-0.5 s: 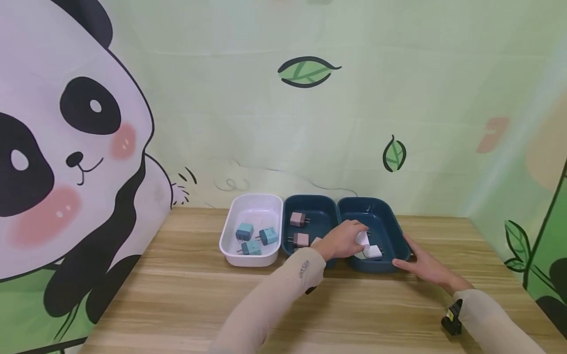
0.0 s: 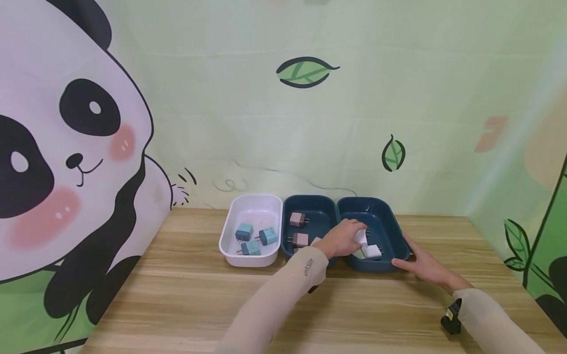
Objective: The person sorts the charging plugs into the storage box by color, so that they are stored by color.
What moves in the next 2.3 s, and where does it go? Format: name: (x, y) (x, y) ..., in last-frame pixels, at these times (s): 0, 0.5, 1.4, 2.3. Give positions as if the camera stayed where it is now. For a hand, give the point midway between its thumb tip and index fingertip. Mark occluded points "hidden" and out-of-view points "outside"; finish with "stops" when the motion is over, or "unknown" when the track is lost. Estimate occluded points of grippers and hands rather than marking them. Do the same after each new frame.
left hand: (356, 232) (352, 231) (344, 229) (331, 248)

